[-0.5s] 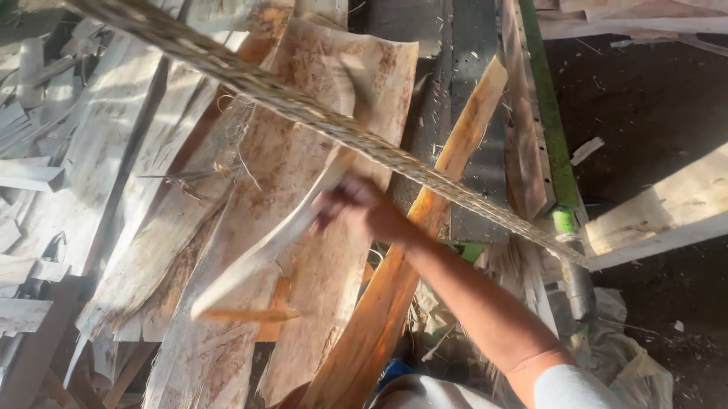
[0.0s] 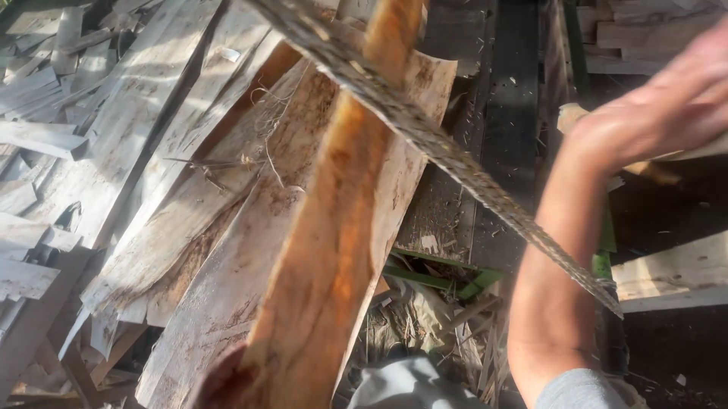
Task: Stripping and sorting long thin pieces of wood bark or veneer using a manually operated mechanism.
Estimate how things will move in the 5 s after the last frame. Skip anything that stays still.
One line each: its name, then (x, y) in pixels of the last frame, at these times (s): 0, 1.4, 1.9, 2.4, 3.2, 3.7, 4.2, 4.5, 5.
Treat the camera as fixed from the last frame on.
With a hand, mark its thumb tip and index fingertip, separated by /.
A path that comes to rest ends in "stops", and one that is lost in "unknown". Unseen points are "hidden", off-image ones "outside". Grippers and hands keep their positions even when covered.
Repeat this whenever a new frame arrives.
long orange-brown veneer sheet: (338, 187) (371, 149) (367, 152) (384, 146) (497, 158) (499, 142) (495, 138) (497, 129) (492, 119)
narrow pale bent veneer strip: (620, 162) (556, 146) hidden hidden hidden hidden hidden hidden hidden
green cutter blade lever with metal handle: (578, 102) (578, 102) (578, 102) (578, 102) (578, 102) (617, 45) (568, 2) (536, 55) (520, 56)
braided tan rope: (427, 139) (427, 139) (427, 139) (427, 139) (427, 139) (427, 139) (396, 142) (375, 186) (367, 240)
left hand: (234, 387)/(235, 362) (354, 265)/(334, 240) (350, 269)/(323, 245) (369, 253)/(371, 240) (467, 261)/(444, 252) (458, 257)/(458, 252) (462, 235)/(462, 229) (458, 224)/(461, 217) (464, 207)/(460, 202)
right hand: (707, 79)/(721, 48) (481, 168)/(479, 173) (517, 114)/(512, 108) (400, 282)/(410, 246) (489, 304)/(488, 291) (607, 269)/(573, 263) (566, 259)/(579, 235) (538, 271)/(553, 254) (538, 269)/(556, 256)

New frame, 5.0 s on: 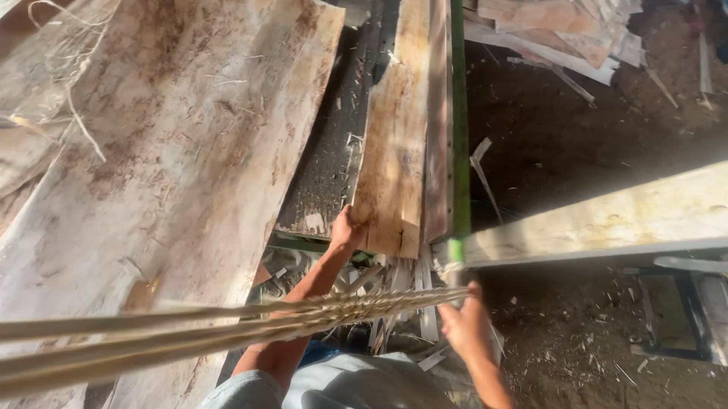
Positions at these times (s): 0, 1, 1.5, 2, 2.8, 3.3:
long orange-brown veneer sheet: (399, 119) (412, 144) (409, 136) (404, 145) (410, 146) (407, 137)
green cutter blade lever with metal handle: (452, 142) (454, 172) (464, 167) (481, 171) (480, 162) (466, 157)
braided tan rope: (245, 326) (279, 343) (297, 314) (321, 320) (325, 275) (290, 275)
left hand: (368, 220)/(364, 212) (377, 228)/(369, 215) (380, 227)/(373, 217) (369, 262)/(366, 246) (376, 237)/(373, 227) (379, 232)/(372, 217)
right hand: (441, 301)/(457, 285) (430, 313)/(445, 299) (443, 306)/(454, 296) (460, 303)/(468, 294) (465, 306)/(475, 288) (455, 302)/(467, 283)

